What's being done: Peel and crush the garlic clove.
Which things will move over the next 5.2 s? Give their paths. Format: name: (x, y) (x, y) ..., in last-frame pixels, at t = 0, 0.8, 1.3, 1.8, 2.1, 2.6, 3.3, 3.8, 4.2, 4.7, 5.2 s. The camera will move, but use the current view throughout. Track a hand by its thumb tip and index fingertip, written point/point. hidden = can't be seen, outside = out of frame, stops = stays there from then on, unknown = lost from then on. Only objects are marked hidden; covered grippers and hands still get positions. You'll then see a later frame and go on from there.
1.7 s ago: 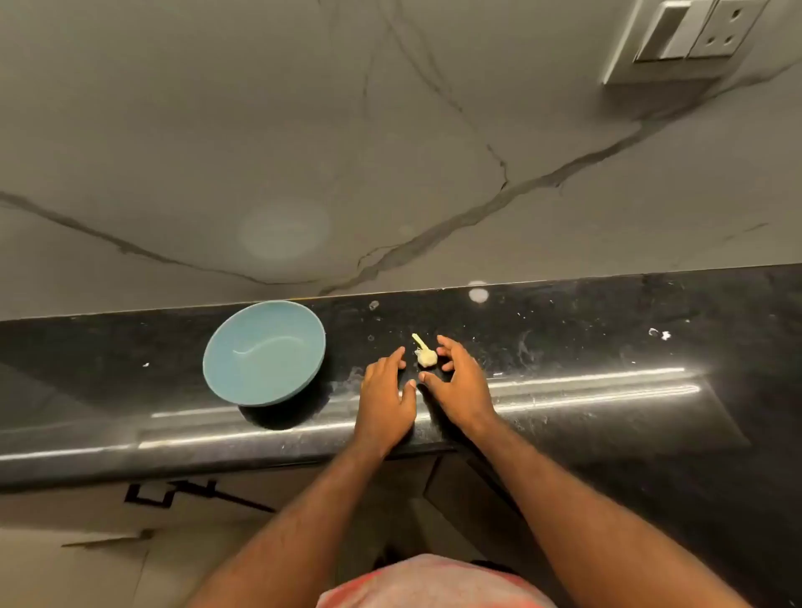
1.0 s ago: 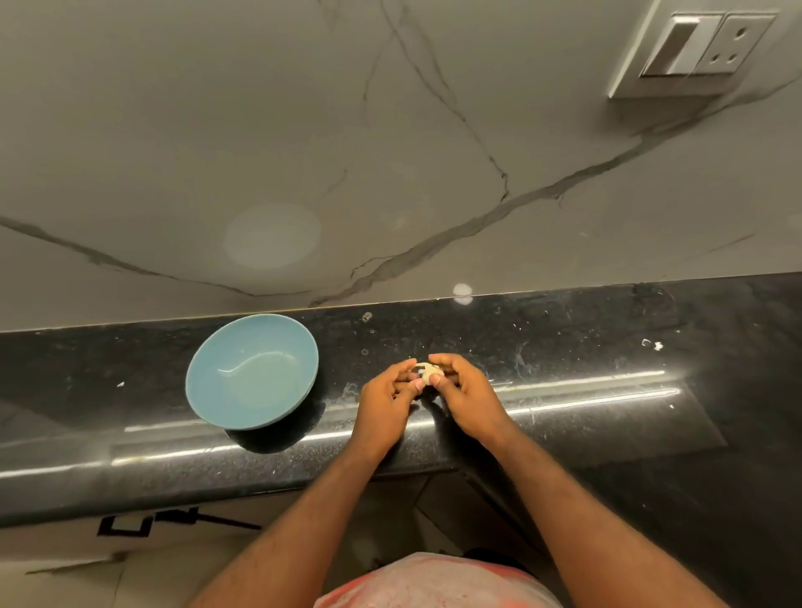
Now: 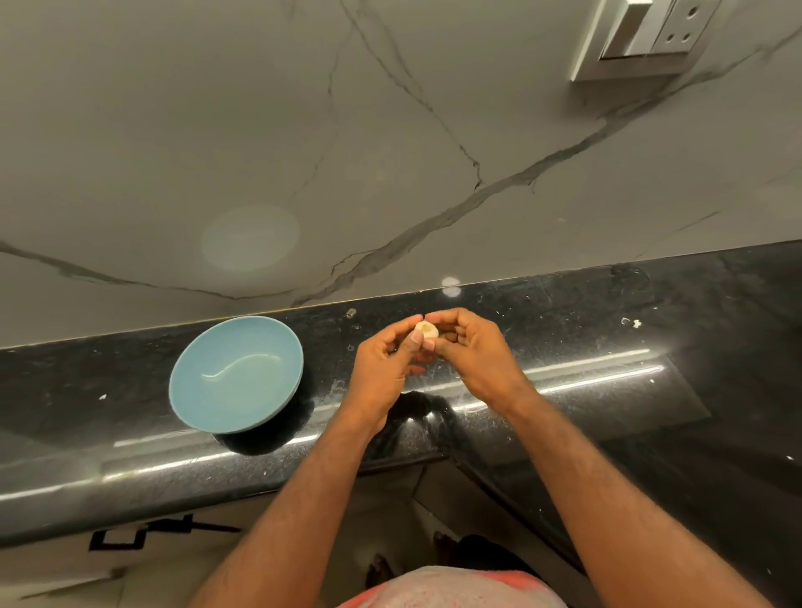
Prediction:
small white garlic bulb: (426, 331) (440, 295) (440, 298) (424, 311) (428, 319) (440, 306) (432, 295) (438, 304) stops
left hand: (420, 335)/(423, 318) (446, 307)/(438, 289) (443, 301)/(440, 291) (426, 313)/(428, 300) (431, 319)/(434, 308) (438, 306)/(443, 298) (415, 286)/(436, 292) (430, 295)/(444, 292) (424, 299)/(438, 296) (421, 297)/(432, 295) (428, 306)/(432, 302)
right hand: (425, 341)/(423, 318) (446, 298)/(440, 277) (439, 296)/(437, 282) (425, 309)/(419, 296) (429, 315)/(422, 301) (437, 304)/(428, 298) (434, 292)/(430, 279) (442, 297)/(438, 289) (447, 299)/(433, 297) (444, 309)/(438, 301) (432, 317)/(432, 302)

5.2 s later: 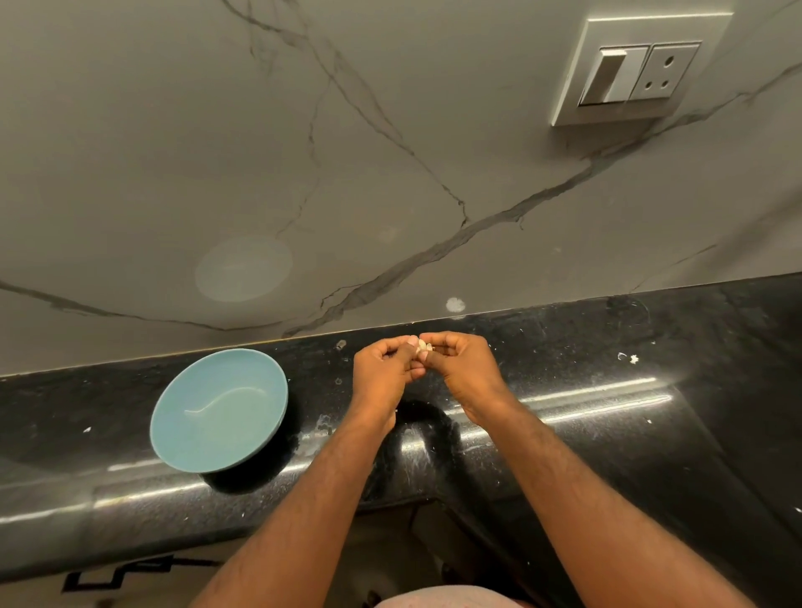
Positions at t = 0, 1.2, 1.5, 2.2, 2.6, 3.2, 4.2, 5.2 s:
left hand: (414, 343)/(418, 339) (409, 338)/(421, 337) (406, 337)/(422, 341) (419, 342)/(428, 347) (404, 343)/(420, 338) (434, 342)/(432, 340) (419, 337)/(430, 329) (431, 336)/(425, 331)
right hand: (417, 355)/(417, 339) (421, 343)/(418, 337) (426, 345)/(419, 338) (429, 347)/(426, 337) (434, 342)/(426, 334) (433, 345)/(430, 336) (447, 329)/(432, 333) (428, 337)/(424, 331)

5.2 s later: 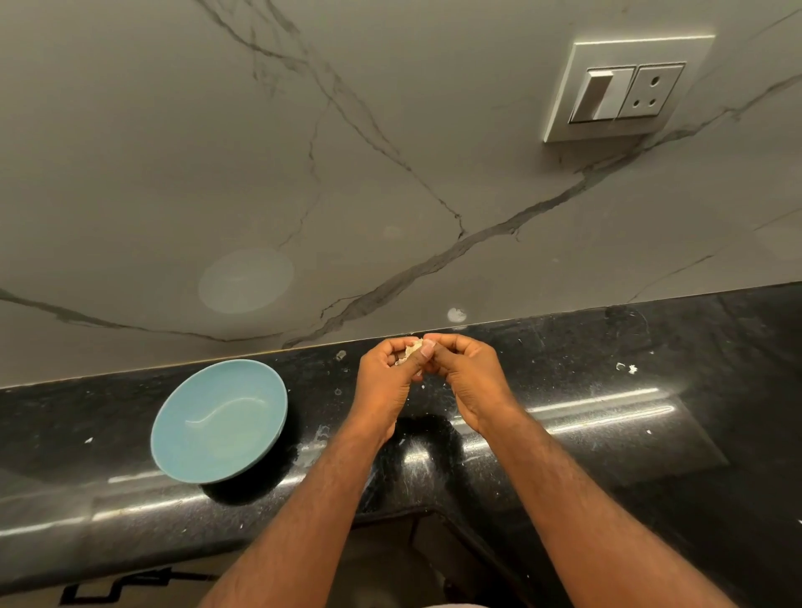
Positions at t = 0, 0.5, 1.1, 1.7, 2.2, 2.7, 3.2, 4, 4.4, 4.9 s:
left hand: (430, 346)/(424, 342) (420, 347)/(426, 342) (415, 347)/(429, 339) (413, 346)/(418, 341) (412, 347)/(421, 344) (423, 356)/(426, 349) (419, 347)/(426, 341) (417, 351)/(424, 344) (413, 349)/(422, 344) (417, 341)/(424, 345)

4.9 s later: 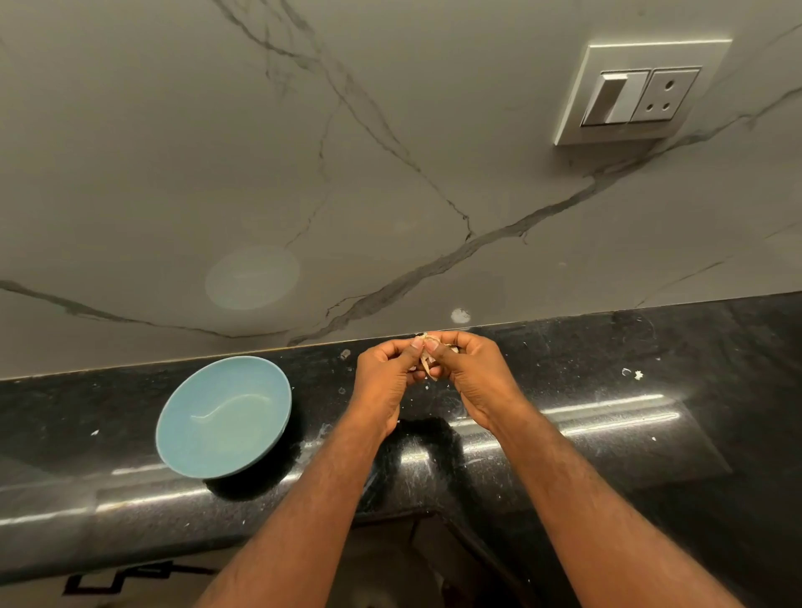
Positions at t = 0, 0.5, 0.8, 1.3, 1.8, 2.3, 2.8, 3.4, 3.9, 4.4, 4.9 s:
left hand: (422, 342)/(429, 346) (423, 341)/(434, 351) (423, 340)/(433, 351) (421, 349)/(425, 345) (426, 346)/(432, 344) (424, 347)/(432, 344) (424, 349)/(426, 341) (425, 350)/(425, 341) (434, 345)/(436, 342) (442, 347)/(444, 336) (443, 359)/(443, 344)
right hand: (423, 345)/(422, 342) (429, 347)/(427, 346) (432, 351)/(426, 345) (435, 351)/(432, 344) (434, 349)/(429, 346) (432, 350)/(431, 342) (432, 346)/(430, 345) (429, 349)/(425, 347) (429, 349)/(431, 354) (438, 349)/(437, 355) (438, 357)/(437, 360)

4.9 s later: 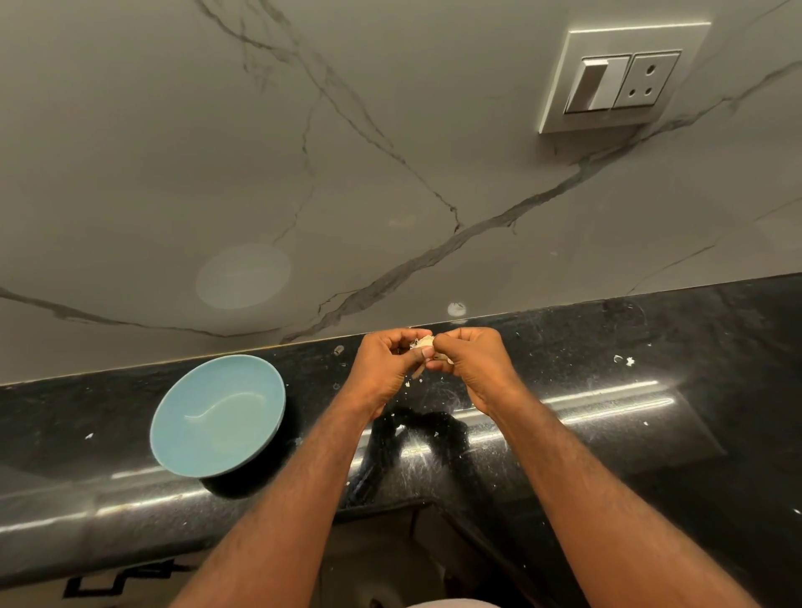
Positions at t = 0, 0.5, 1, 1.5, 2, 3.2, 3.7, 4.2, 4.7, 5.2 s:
left hand: (434, 351)/(434, 335) (433, 341)/(434, 325) (423, 337)/(425, 328) (413, 334)/(421, 326) (420, 333)/(427, 338) (415, 338)/(422, 330) (421, 336)/(426, 330) (419, 338)/(423, 334) (427, 342)/(431, 342) (420, 339)/(426, 335)
right hand: (429, 349)/(429, 351) (432, 338)/(429, 336) (428, 339)/(424, 338) (424, 340)/(420, 339) (429, 341)/(419, 339) (426, 338)/(422, 335) (432, 338)/(424, 338) stops

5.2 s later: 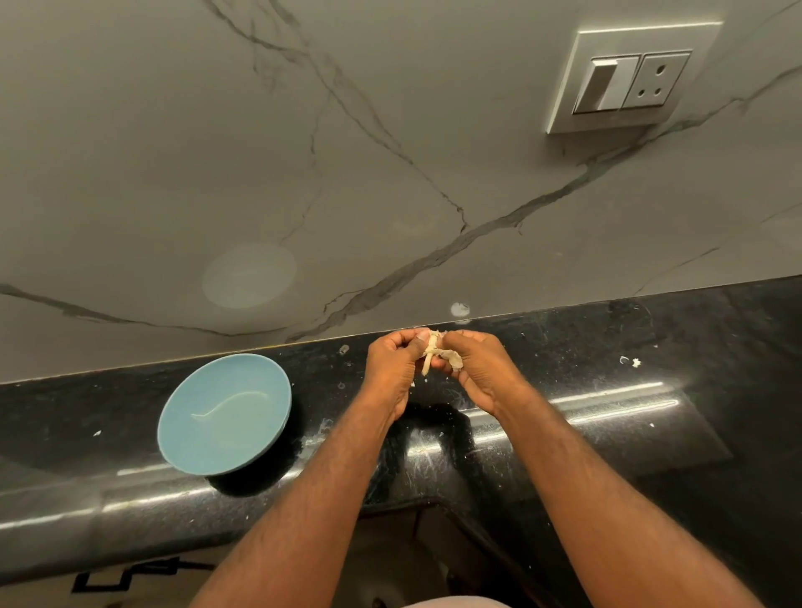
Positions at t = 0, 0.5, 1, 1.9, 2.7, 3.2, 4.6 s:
small white garlic bulb: (432, 342) (429, 339) (428, 336) (432, 336) (434, 357) (430, 358) (426, 362)
left hand: (425, 339)/(432, 335) (424, 337)/(427, 334) (420, 333)/(430, 329) (434, 345)/(437, 328) (434, 358)/(438, 352) (431, 356)/(433, 353) (424, 366)/(430, 364)
right hand: (437, 344)/(432, 344) (430, 345)/(427, 341) (432, 343)/(428, 337) (435, 338)/(430, 337) (433, 358)/(430, 355) (432, 360)/(434, 361) (429, 365)/(430, 365)

